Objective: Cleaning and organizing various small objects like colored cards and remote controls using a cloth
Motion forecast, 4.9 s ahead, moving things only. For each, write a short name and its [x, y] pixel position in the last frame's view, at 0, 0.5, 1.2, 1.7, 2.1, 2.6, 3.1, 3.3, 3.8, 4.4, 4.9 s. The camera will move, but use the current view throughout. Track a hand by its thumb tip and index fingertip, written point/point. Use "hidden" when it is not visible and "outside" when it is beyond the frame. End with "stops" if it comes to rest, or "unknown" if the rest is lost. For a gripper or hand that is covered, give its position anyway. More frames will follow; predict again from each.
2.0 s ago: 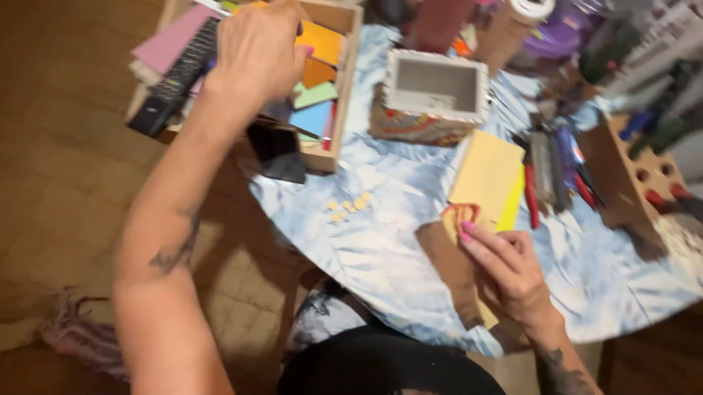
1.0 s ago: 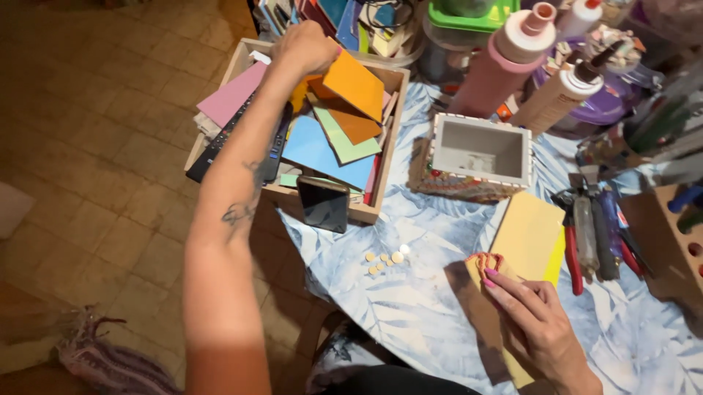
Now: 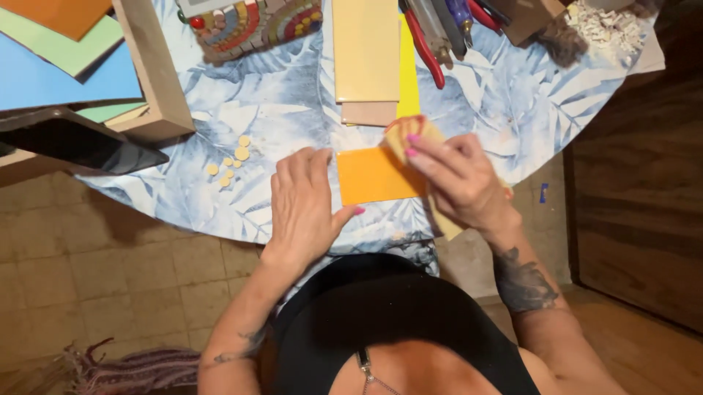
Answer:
bright orange tile: [376, 176] [397, 160] [371, 156] [368, 49] [360, 48] stops
brown-orange tile: [60, 13] [60, 13] [60, 13] [60, 13] [60, 13] outside outside outside outside [377, 177] [369, 160]
yellow cloth with red trim: [428, 159] [380, 188] [479, 166] [482, 173] [468, 172] [458, 137] [460, 121] [468, 131] [461, 162] [475, 153] [356, 192]
left hand: [358, 209]/[328, 153] [357, 210]/[321, 136] [355, 202]/[331, 188] [393, 105]/[337, 86] [395, 169]/[335, 116] [80, 17]/outside [90, 23]/outside [82, 11]/outside outside [344, 188]/[328, 182] [345, 214]/[297, 145]
right hand: [427, 169]/[410, 159] [366, 191]/[355, 178] [469, 147]/[466, 129] [470, 149]/[467, 131] [465, 155]/[459, 134] [463, 134]/[460, 114] [459, 126]/[458, 107] [468, 131]/[469, 111] [462, 146]/[455, 124] [474, 123]/[473, 105] [364, 209]/[339, 202]

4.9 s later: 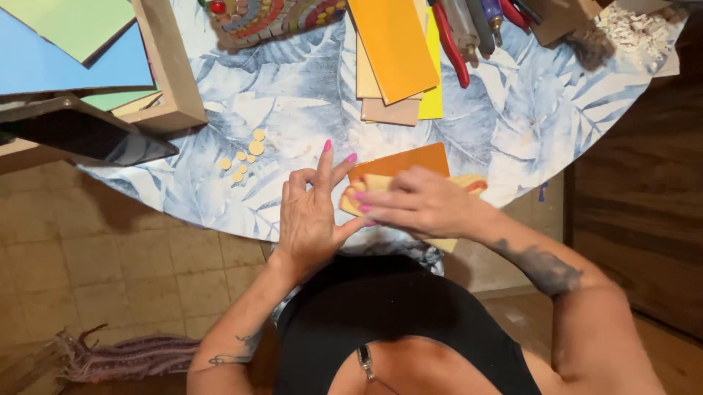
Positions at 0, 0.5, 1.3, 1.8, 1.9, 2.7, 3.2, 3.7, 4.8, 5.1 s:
brown-orange tile: [401, 163] [383, 184] [404, 169] [410, 185] [420, 179] [403, 115] [397, 53] [379, 54] stops
light green tile: [75, 22] [75, 22] [75, 22] [75, 22] [75, 22] [75, 22] [75, 22] [75, 22] outside [225, 94]
yellow cloth with red trim: [390, 197] [429, 192] [398, 220] [512, 185] [515, 180] [522, 176] [524, 174] [526, 139] [520, 132] [530, 135]
left hand: [374, 218]/[330, 146] [371, 220]/[328, 151] [376, 227]/[327, 150] [402, 231]/[376, 160] [416, 220]/[400, 162] [397, 114]/[390, 122] [386, 49]/[368, 31] [366, 116]/[331, 112] outside unknown
right hand: [399, 216]/[371, 206] [414, 188]/[406, 176] [378, 237]/[364, 230] [489, 171]/[479, 158] [493, 167]/[484, 155] [502, 162]/[492, 153] [504, 160]/[497, 142] [515, 123]/[512, 104] [514, 111]/[509, 94] [521, 108]/[518, 90]

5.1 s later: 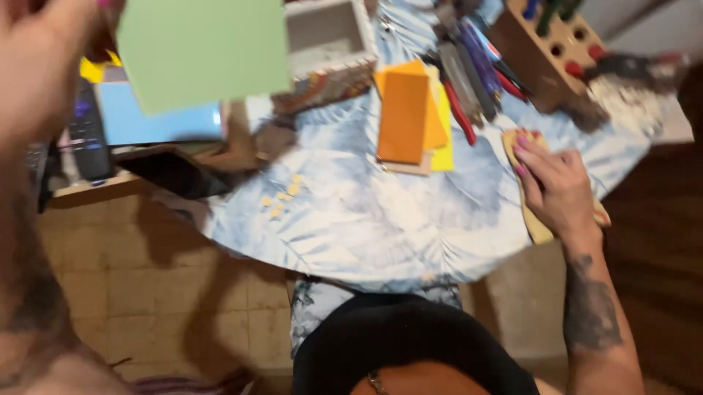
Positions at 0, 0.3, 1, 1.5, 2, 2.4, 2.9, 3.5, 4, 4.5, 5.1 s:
light green tile: [278, 147] [402, 212] [431, 208] [408, 225] [430, 222] [432, 219] [417, 127] [408, 111] stops
light blue tile: [159, 123] [159, 123] [159, 123] [159, 123] [159, 123] [159, 123] [159, 123] [159, 123] [159, 115] [118, 64] [439, 213]
yellow cloth with red trim: [529, 187] [535, 192] [422, 243] [462, 234] [524, 214] [525, 210] [521, 206] [511, 206] [517, 168] [512, 179] [517, 205]
right hand: [520, 164]/[515, 149] [519, 168]/[518, 159] [404, 254]/[387, 244] [442, 220]/[436, 211] [508, 186]/[507, 175] [516, 183]/[514, 169] [512, 183]/[509, 167] [507, 186]/[504, 170] [519, 176]/[520, 160] [514, 172]/[512, 155] [511, 179]/[508, 165]

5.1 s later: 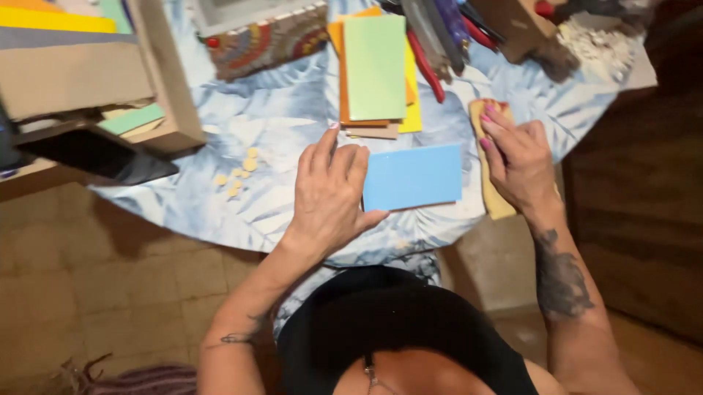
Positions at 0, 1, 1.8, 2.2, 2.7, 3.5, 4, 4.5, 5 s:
light blue tile: [412, 178] [438, 146] [425, 160] [438, 158] [449, 158] [452, 181] [382, 95] [364, 98] [364, 98]
yellow cloth with red trim: [491, 162] [411, 191] [525, 158] [525, 156] [525, 156] [523, 161] [500, 163] [413, 148] [391, 170]
left hand: [382, 215]/[361, 148] [386, 215]/[368, 148] [409, 212]/[383, 152] [432, 206]/[421, 140] [441, 198]/[434, 128] [449, 181]/[447, 149] [358, 55]/[343, 72] [415, 153]/[386, 151] [334, 164]/[353, 149]
right hand: [484, 135]/[480, 120] [388, 178]/[378, 163] [520, 133]/[522, 114] [519, 134]/[521, 115] [521, 134]/[522, 116] [518, 134]/[519, 117] [502, 138]/[505, 119] [454, 122]/[454, 131] [474, 123]/[472, 131]

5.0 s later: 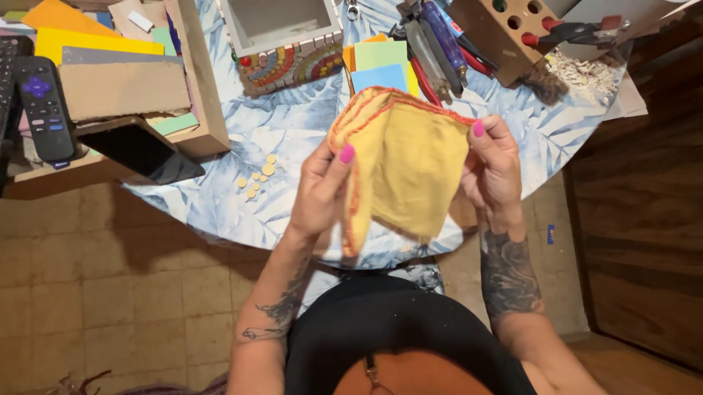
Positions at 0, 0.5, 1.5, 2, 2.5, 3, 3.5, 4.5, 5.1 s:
yellow cloth with red trim: [401, 165] [389, 191] [391, 191] [393, 197] [375, 199] [387, 204] [421, 155] [384, 188] [501, 128]
long black remote control: [8, 93] [8, 93] [8, 93] [8, 93] [8, 93] [8, 93] [8, 93] [8, 93] outside
left hand: [352, 148]/[369, 138] [358, 159]/[376, 153] [321, 146]/[336, 134] [316, 156]/[339, 146] [340, 181]/[349, 146] [352, 217]/[361, 157] [328, 198]/[287, 164] [357, 188]/[349, 158] outside
right hand: [475, 129]/[474, 136] [429, 141]/[437, 122] [450, 243]/[443, 236] [469, 256]/[459, 248] [355, 128]/[358, 96] [430, 166]/[405, 159] [480, 130]/[481, 111] [403, 201]/[411, 175] [516, 125]/[526, 78]

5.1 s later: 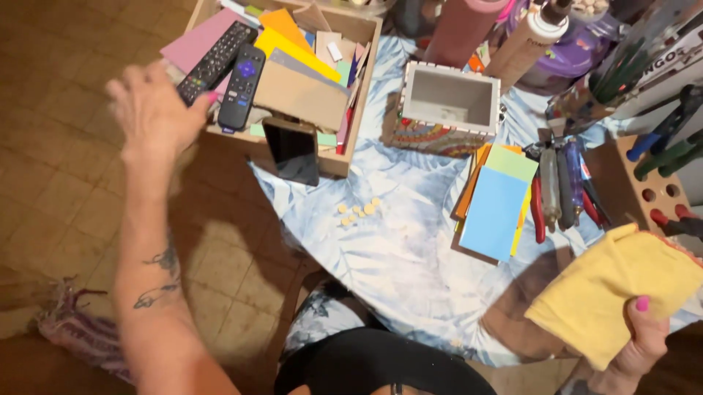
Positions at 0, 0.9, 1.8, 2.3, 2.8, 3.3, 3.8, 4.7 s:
yellow cloth with red trim: [615, 291] [611, 325] [502, 293] [508, 295] [509, 329] [478, 299] [486, 317] [486, 297]
long black remote control: [216, 64] [448, 198] [498, 252] [486, 259] [476, 292] [470, 294] [466, 293] [450, 302]
left hand: [212, 92]/[161, 67] [405, 258]/[401, 212] [441, 313]/[444, 273] [447, 306]/[448, 268] [431, 325]/[443, 285] [422, 322]/[444, 280] [422, 320]/[444, 278] [412, 320]/[439, 282]
right hand: [638, 299]/[659, 259] [610, 300]/[619, 267] [507, 312]/[492, 288] [518, 312]/[502, 295] [523, 336]/[505, 315] [485, 321]/[474, 306] [493, 329]/[483, 306] [500, 313]/[489, 297]

